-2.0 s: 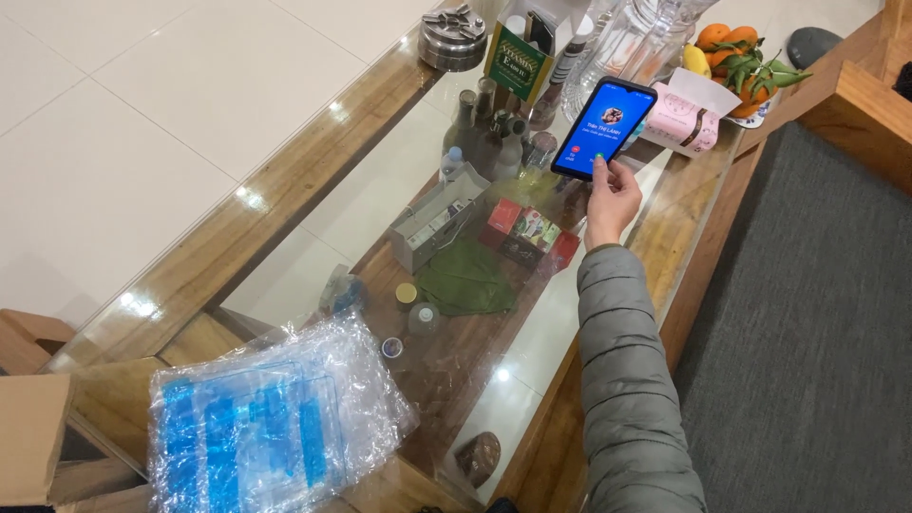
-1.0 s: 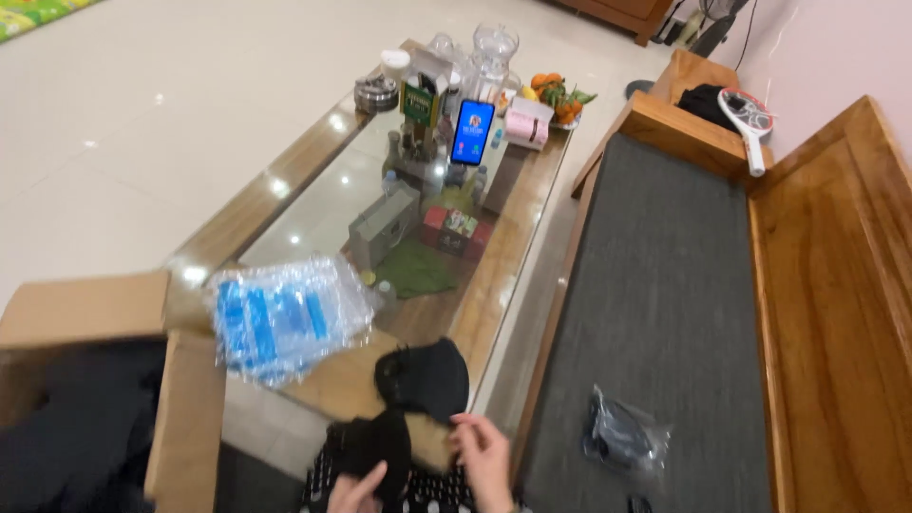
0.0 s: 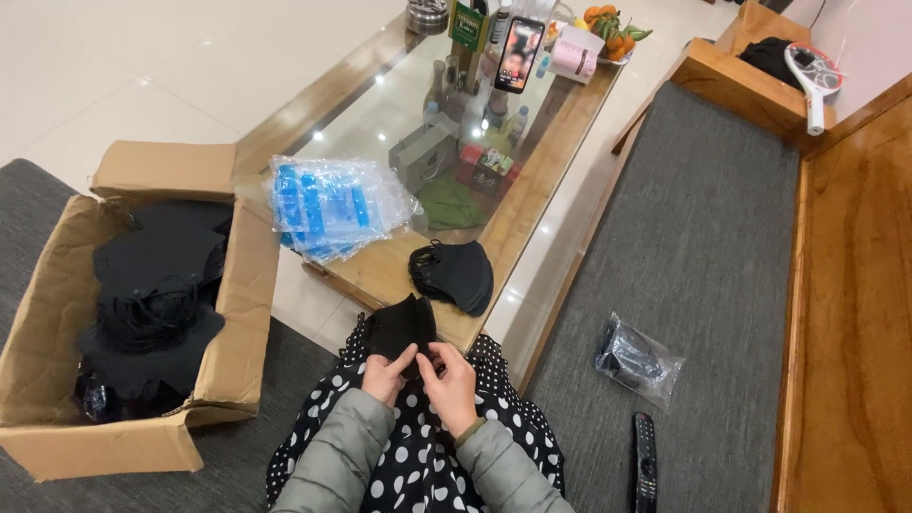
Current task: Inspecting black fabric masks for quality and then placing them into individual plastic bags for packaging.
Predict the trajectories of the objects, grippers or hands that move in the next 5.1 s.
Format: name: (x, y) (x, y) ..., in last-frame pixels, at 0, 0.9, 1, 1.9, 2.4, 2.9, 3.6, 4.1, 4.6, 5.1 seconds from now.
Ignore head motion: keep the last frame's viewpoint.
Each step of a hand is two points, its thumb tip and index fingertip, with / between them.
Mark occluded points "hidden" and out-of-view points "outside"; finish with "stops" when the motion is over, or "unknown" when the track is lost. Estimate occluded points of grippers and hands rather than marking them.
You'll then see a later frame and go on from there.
small bunch of black masks: (400, 331) (382, 327) (385, 328) (390, 326) (394, 328) (395, 327) (394, 323) (383, 323) stops
left hand: (417, 346)/(391, 368) (396, 345)/(408, 339) (397, 345)/(411, 343) (403, 344)/(405, 326) (411, 345)/(408, 332) (413, 343)/(405, 328) (407, 349)/(411, 343) (397, 340)/(408, 345) (398, 341)/(410, 333) (400, 343)/(410, 335)
right hand: (420, 355)/(425, 348) (468, 289)/(473, 284) (469, 286)/(474, 282) (461, 288)/(470, 270) (462, 292)/(472, 274) (425, 334)/(425, 306) (421, 344)/(419, 342) (469, 286)/(475, 282) (471, 289)/(484, 267) (465, 290)/(472, 269)

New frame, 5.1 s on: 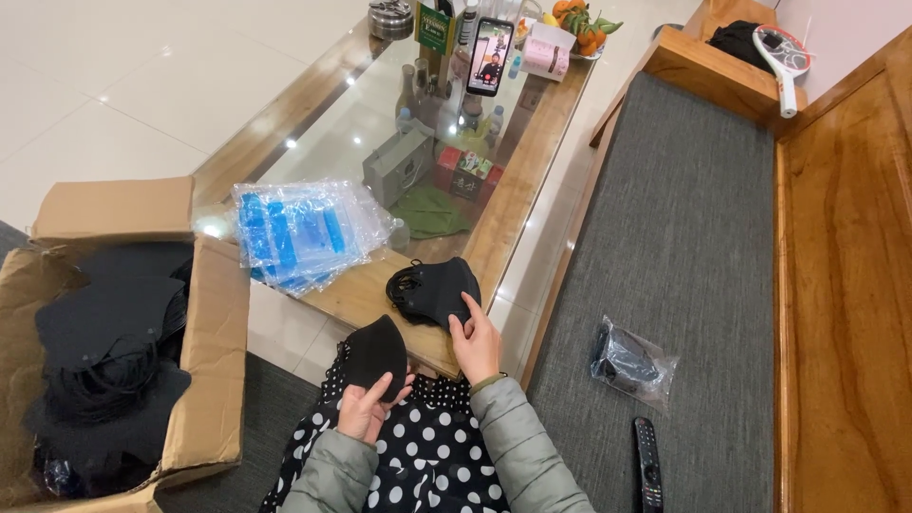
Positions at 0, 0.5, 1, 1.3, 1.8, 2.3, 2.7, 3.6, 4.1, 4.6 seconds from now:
left hand: (390, 375)/(400, 364) (394, 375)/(375, 392) (395, 380)/(383, 377) (396, 378)/(388, 385) (395, 378)/(397, 382) (388, 373)/(400, 363) (390, 373)/(402, 366) (398, 374)/(404, 369) (399, 380)/(397, 377) (401, 382)/(403, 378)
right hand: (454, 316)/(461, 293) (454, 316)/(461, 293) (411, 369)/(411, 351) (400, 378)/(403, 369) (410, 371)/(405, 364) (455, 313)/(459, 310) (466, 310)/(478, 292) (452, 316)/(463, 290) (454, 321)/(470, 290) (412, 375)/(412, 381)

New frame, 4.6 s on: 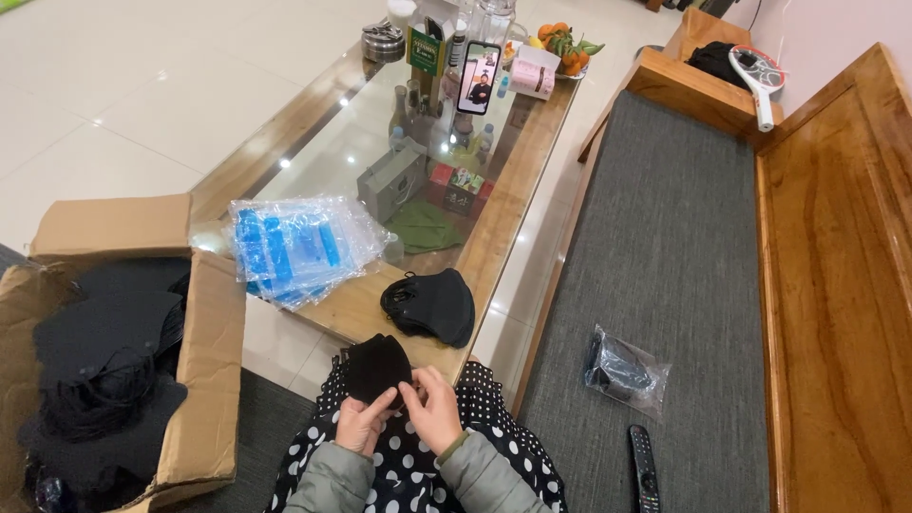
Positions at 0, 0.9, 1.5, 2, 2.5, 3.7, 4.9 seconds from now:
left hand: (394, 392)/(395, 389) (389, 387)/(377, 413) (390, 391)/(378, 405) (380, 384)/(380, 388) (382, 385)/(384, 380) (388, 388)/(370, 397) (385, 389)/(384, 377)
right hand: (403, 383)/(405, 390) (399, 392)/(397, 385) (411, 381)/(405, 373) (452, 322)/(459, 314) (456, 322)/(468, 298) (449, 327)/(455, 299) (389, 387)/(391, 378)

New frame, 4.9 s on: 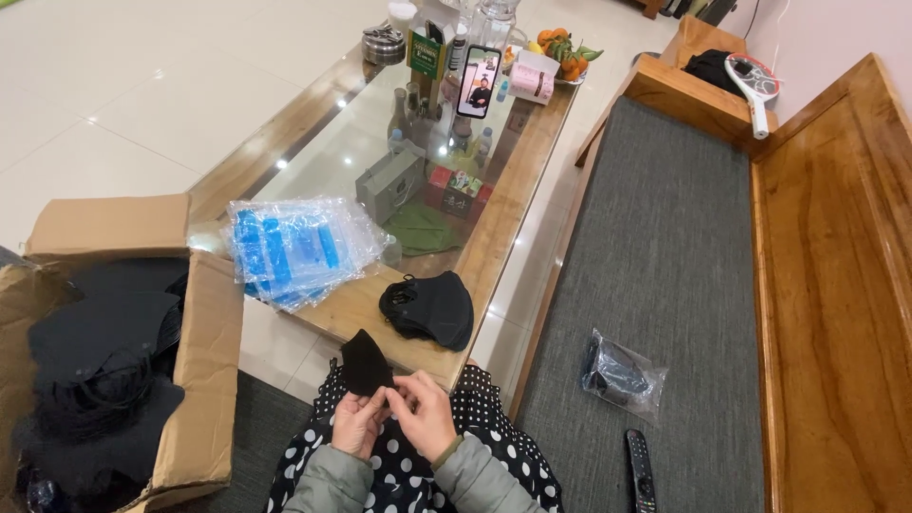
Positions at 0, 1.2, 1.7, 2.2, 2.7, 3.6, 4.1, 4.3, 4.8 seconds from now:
stack of black masks: (429, 308) (429, 307) (421, 326) (430, 339) (429, 338) (432, 336) (436, 336) (428, 338) (414, 353)
left hand: (383, 392)/(382, 379) (389, 392)/(385, 377) (405, 342)/(388, 298) (411, 352)/(432, 317) (414, 357)/(434, 310) (411, 354)/(438, 308) (425, 347)/(416, 300) (407, 332)/(383, 306) (393, 340)/(405, 324)
right hand: (388, 390)/(390, 381) (446, 318)/(482, 294) (431, 342)/(448, 323) (429, 357)/(436, 333) (436, 356)/(440, 326) (442, 353)/(440, 328) (441, 349)/(442, 331) (436, 354)/(438, 330) (424, 365)/(428, 338)

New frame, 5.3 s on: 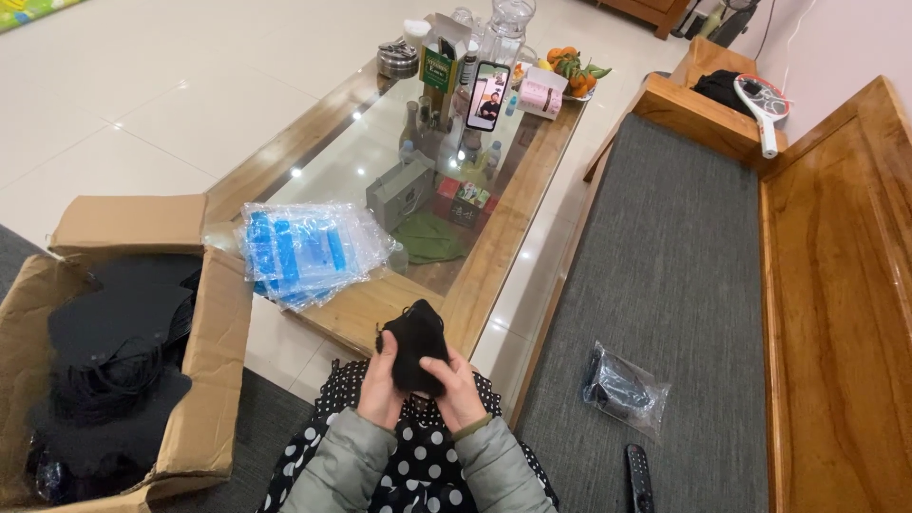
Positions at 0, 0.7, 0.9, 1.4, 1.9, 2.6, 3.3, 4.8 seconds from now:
stack of black masks: (415, 346) (435, 324) (433, 325) (461, 328) (448, 331) (449, 339) (434, 359) (441, 333)
clear plastic bag with blue strip: hidden (312, 245) (314, 243) (383, 293) (385, 303) (403, 299) (408, 325) (441, 326)
left hand: (387, 331)/(416, 320) (314, 291)/(314, 290) (319, 283)/(315, 288) (348, 327)/(360, 321) (412, 330)/(411, 329) (422, 342)/(423, 339) (414, 351)/(388, 323) (380, 356)/(378, 324)
right hand: (423, 359)/(418, 335) (437, 330)/(441, 328) (435, 332)/(440, 326) (463, 330)/(468, 326) (445, 338)/(456, 324) (442, 339)/(448, 334) (442, 348)/(435, 348) (435, 362)/(460, 322)

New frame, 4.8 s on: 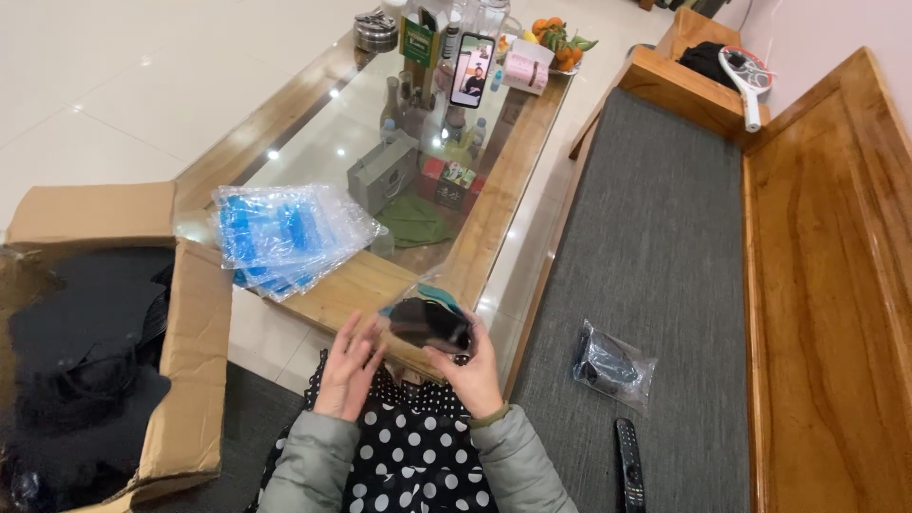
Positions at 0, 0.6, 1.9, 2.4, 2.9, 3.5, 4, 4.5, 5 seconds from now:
stack of black masks: (429, 323) (557, 344) (612, 390) stops
clear plastic bag with blue strip: (429, 316) (558, 339) (614, 389) stops
black remote control: (630, 465) (630, 465) (630, 444) hidden hidden hidden hidden (670, 495) (670, 495)
bunch of black masks: hidden hidden hidden (78, 318) (78, 318) (105, 302) (75, 282) (416, 325) (422, 326)
left hand: (367, 347)/(364, 314) (367, 367)/(371, 349) (361, 368)/(367, 352) (359, 377)/(366, 363) (28, 325)/outside (73, 313)/outside (30, 295)/outside (415, 331)/(420, 311) (404, 338)/(431, 300)
right hand: (423, 351)/(449, 310) (553, 350)/(572, 353) (621, 443)/(647, 442) unknown

